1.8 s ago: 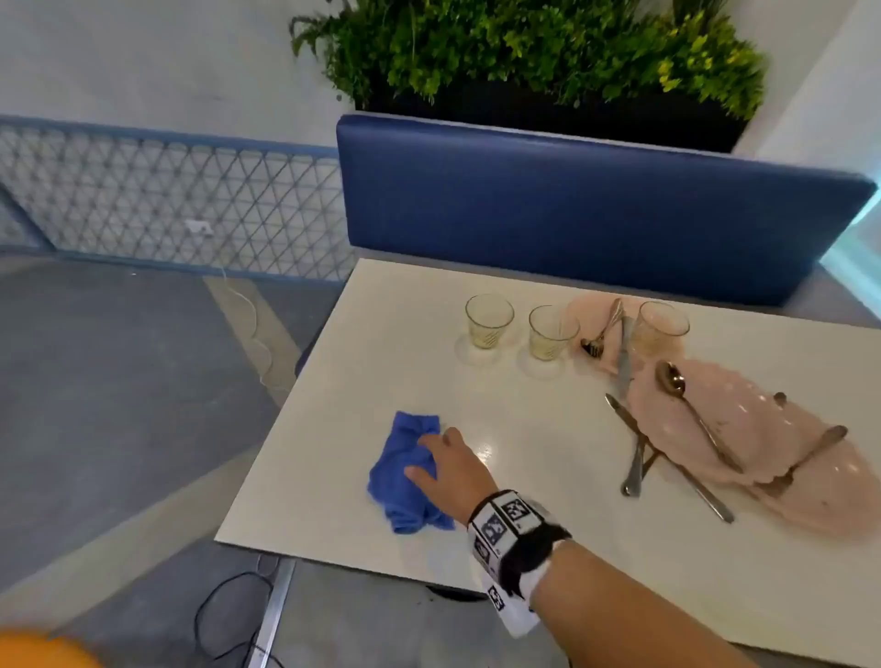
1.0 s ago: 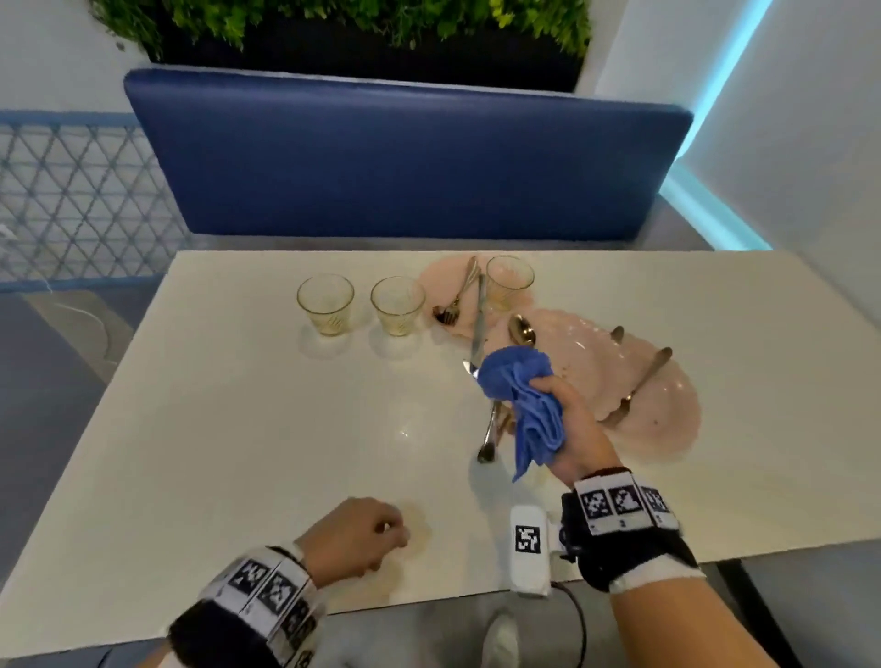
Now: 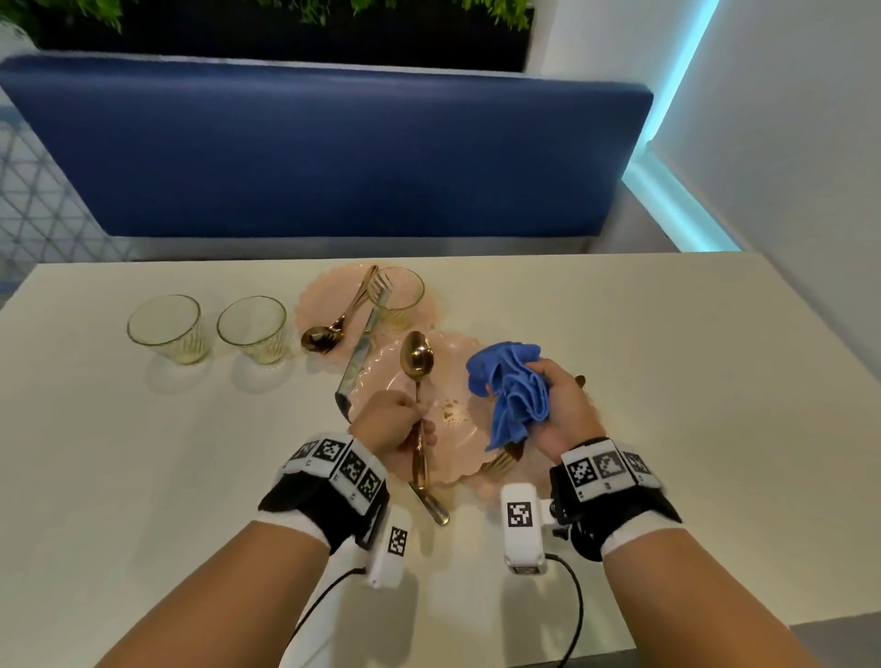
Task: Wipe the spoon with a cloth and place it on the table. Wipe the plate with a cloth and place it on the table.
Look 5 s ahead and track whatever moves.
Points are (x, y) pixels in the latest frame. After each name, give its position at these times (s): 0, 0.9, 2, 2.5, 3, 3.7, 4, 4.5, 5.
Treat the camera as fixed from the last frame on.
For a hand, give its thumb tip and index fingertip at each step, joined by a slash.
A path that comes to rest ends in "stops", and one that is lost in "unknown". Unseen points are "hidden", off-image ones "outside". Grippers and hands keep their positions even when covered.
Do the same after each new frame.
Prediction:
blue cloth: (511, 390) (339, 414) (171, 461) (179, 582) (304, 452) (495, 391) (539, 398) (477, 393) (323, 396)
large gold spoon: (418, 399) (194, 446) outside outside (102, 583) (229, 543) stops
large pink scalloped plate: (429, 405) (429, 405) (429, 405) (429, 405) (429, 405) (429, 405) (438, 400) (404, 395) (296, 429)
left hand: (427, 404)/(428, 418) (254, 441)/(249, 454) (132, 418)/(171, 398) (67, 464)/(70, 465) (243, 515)/(251, 519) (324, 434)/(314, 435) (382, 429)/(362, 444) (345, 419)/(353, 414) (190, 395)/(255, 393)
right hand: (522, 361)/(513, 370) (302, 413)/(307, 407) (147, 428)/(149, 428) (139, 561)/(140, 561) (277, 412)/(288, 410) (491, 345)/(481, 348) (541, 359)/(524, 361) (457, 396)/(464, 351) (308, 421)/(326, 355)

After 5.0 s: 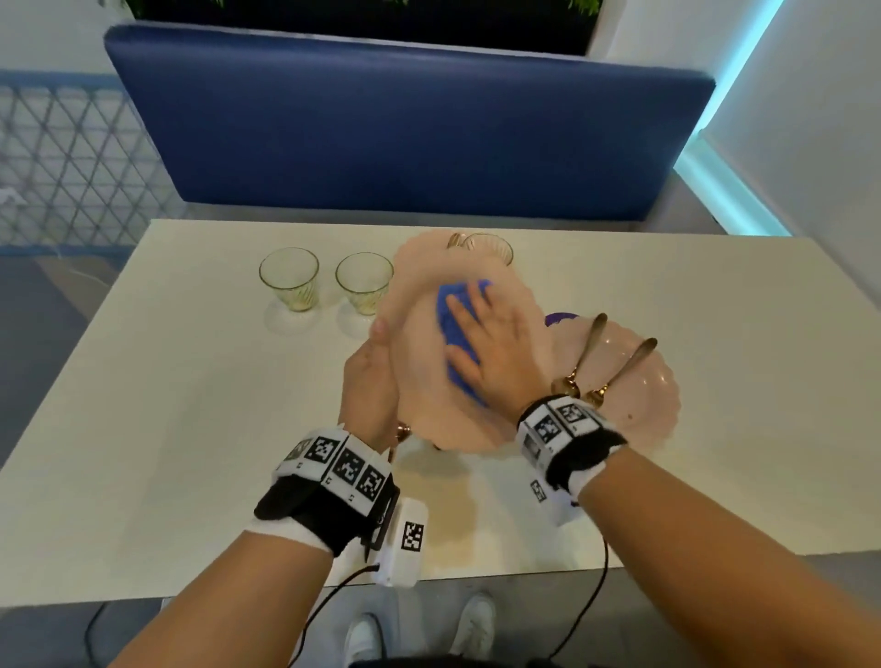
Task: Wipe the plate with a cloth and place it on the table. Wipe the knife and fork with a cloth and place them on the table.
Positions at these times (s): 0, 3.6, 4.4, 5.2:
blue cloth: (458, 331) (588, 423) (534, 368) (432, 421)
large pink scalloped plate: (454, 350) (240, 421) stops
silver table knife: hidden (477, 383) (505, 416) (458, 358)
left hand: (375, 315)/(412, 321) (474, 408)/(461, 417) (501, 448)/(495, 445) (426, 455)/(440, 471)
right hand: (453, 348)/(456, 298) (611, 387)/(576, 391) (527, 314)/(535, 340) (429, 397)/(419, 396)

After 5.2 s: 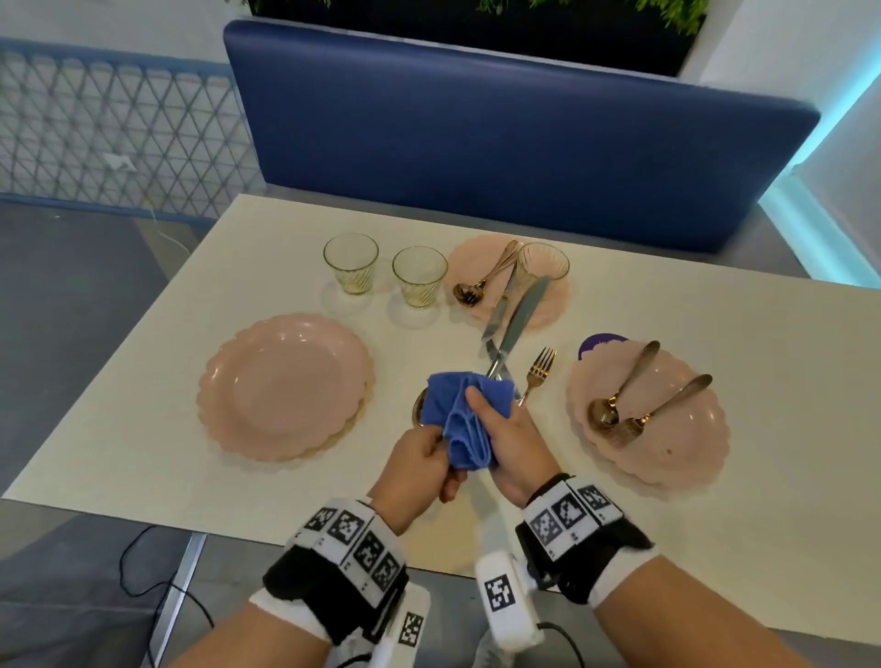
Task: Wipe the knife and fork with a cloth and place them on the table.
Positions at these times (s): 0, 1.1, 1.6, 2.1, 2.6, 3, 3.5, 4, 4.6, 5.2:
blue cloth: (464, 415) (543, 444) (627, 408) (653, 433) (617, 427) (584, 385) (547, 370) (548, 362) (484, 464) (601, 472)
silver table knife: (498, 358) (386, 443) (411, 420) (399, 439) stops
gold fork: (531, 383) (531, 383) (531, 383) (535, 391) (553, 389) (580, 391) (557, 393) (543, 392) (489, 399) (474, 455)
left hand: (453, 446)/(464, 463) (378, 446)/(379, 453) (405, 426)/(403, 427) (517, 402)/(511, 409) (530, 401)/(535, 410) (555, 405)/(553, 410) (536, 408)/(541, 411) (502, 418)/(522, 433) (474, 386)/(495, 396) (449, 451)/(461, 471)
right hand: (465, 390)/(455, 388) (540, 402)/(531, 402) (642, 365)/(621, 367) (659, 390)/(638, 401) (625, 387)/(603, 400) (572, 350)/(566, 367) (562, 327)/(554, 341) (571, 324)/(559, 338) (462, 413)/(453, 409) (567, 423)/(579, 437)

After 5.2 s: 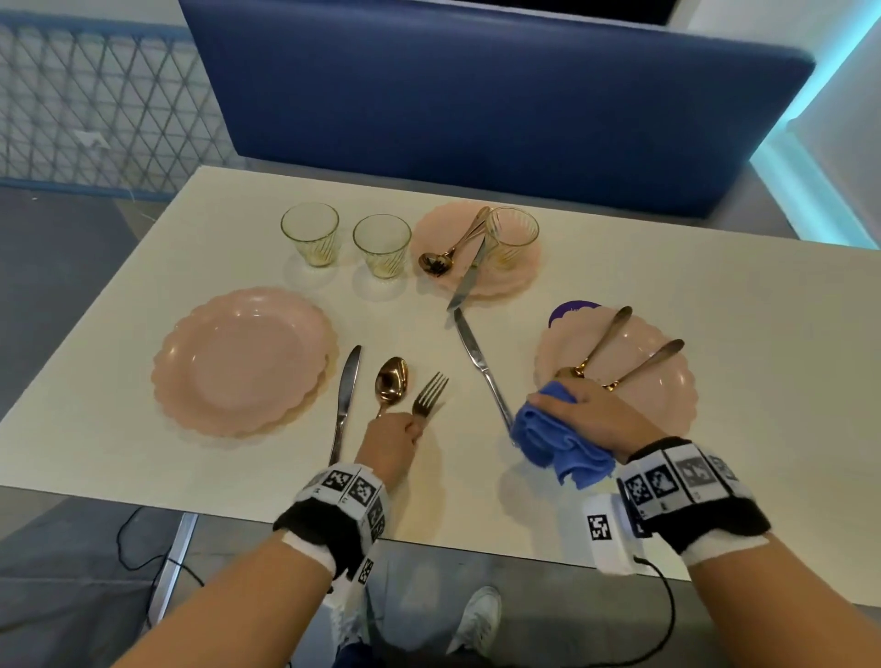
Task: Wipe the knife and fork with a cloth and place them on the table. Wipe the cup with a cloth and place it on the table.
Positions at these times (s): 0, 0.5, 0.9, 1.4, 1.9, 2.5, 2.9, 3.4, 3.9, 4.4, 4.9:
blue cloth: (557, 439) (596, 404) (607, 409) (598, 416) (543, 378) (610, 290) (552, 323) (449, 427) (546, 409) (535, 384) (506, 345)
gold fork: (413, 424) (425, 400) (415, 411) stops
silver table knife: (487, 373) (487, 373) (485, 372) (493, 389) (531, 366) (512, 367) (528, 390) (450, 379) (436, 402) (447, 411) (436, 439)
left hand: (411, 423)/(422, 442) (443, 394)/(439, 392) (502, 393)/(486, 392) (494, 407)/(496, 416) (524, 388)/(519, 389) (495, 402)/(495, 395) (519, 413)/(529, 413) (445, 364)/(468, 369) (436, 406)/(440, 402) (452, 411)/(443, 404) (346, 278)/(315, 256)
right hand: (524, 391)/(538, 405) (608, 350)/(584, 361) (617, 353)/(591, 359) (608, 361)/(586, 366) (558, 336)/(534, 350) (614, 245)/(607, 264) (568, 281)/(551, 299) (429, 396)/(430, 396) (528, 380)/(532, 382) (521, 351)/(519, 359) (518, 310)/(498, 315)

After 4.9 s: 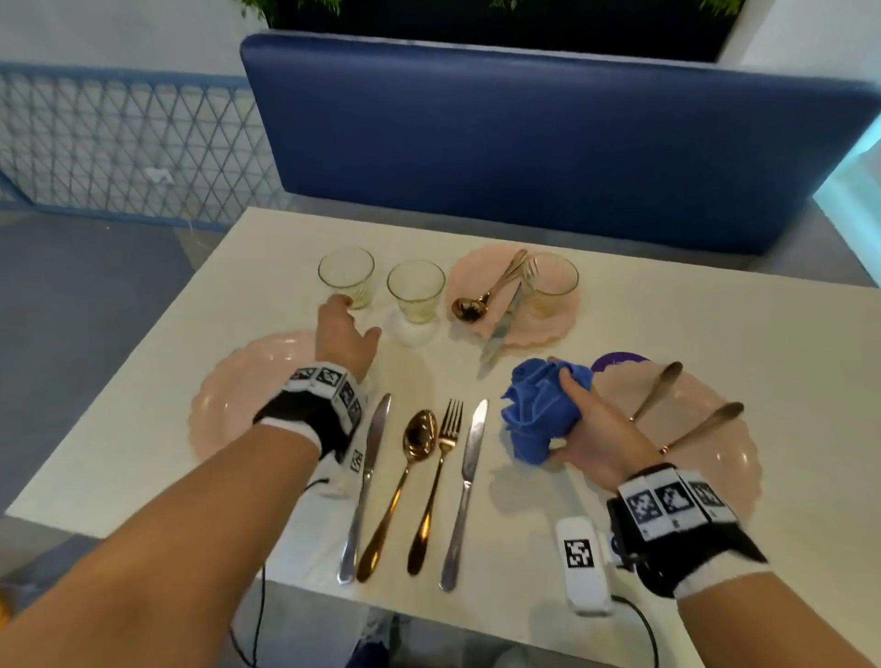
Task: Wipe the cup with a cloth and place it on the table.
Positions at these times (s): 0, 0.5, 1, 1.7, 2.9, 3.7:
blue cloth: (541, 406) (463, 355) (391, 309) (332, 328) (319, 297) (395, 300)
clear greenish glass cup: (348, 277) (353, 273) (346, 302) (330, 285) (268, 328) (292, 248)
left hand: (377, 326)/(348, 303) (367, 297)/(331, 232) (315, 261)/(323, 251) (318, 243)/(316, 273) (291, 251)/(345, 299) (324, 249)/(282, 219)
right hand: (554, 370)/(532, 371) (466, 320)/(458, 320) (378, 293)/(377, 271) (317, 353)/(284, 321) (270, 303)/(304, 303) (406, 236)/(394, 260)

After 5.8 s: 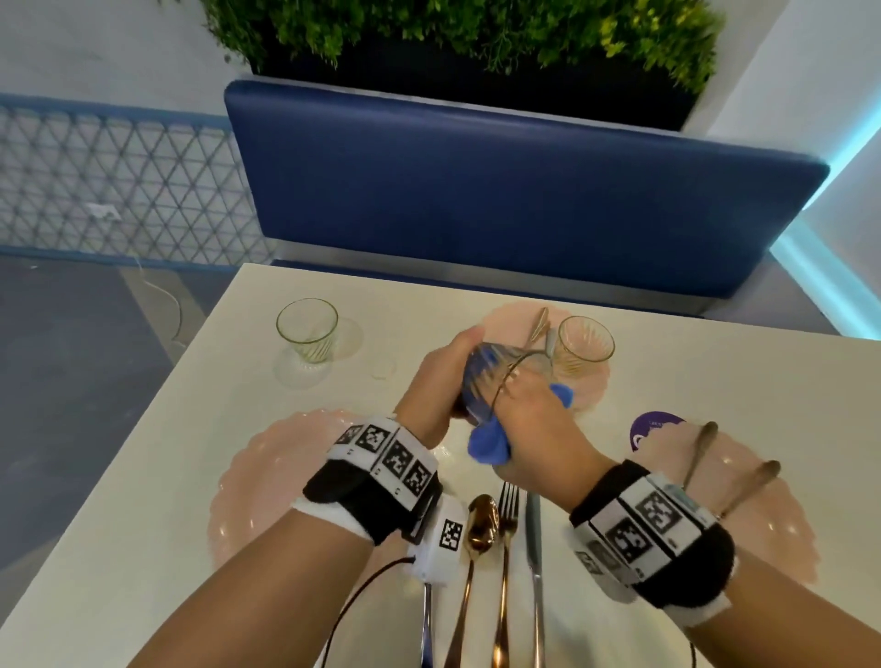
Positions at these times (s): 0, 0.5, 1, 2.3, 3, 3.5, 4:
blue cloth: hidden (505, 428) (516, 443) (440, 457) (484, 426) (620, 427) (718, 465)
clear greenish glass cup: (502, 381) (512, 376) (500, 399) (309, 356) (275, 373) stops
left hand: (478, 328)/(500, 356) (485, 322)/(496, 378) (473, 352)/(485, 388) (348, 374)/(261, 308) (305, 396)/(232, 340) (517, 368)/(498, 312) (602, 368)/(578, 298)

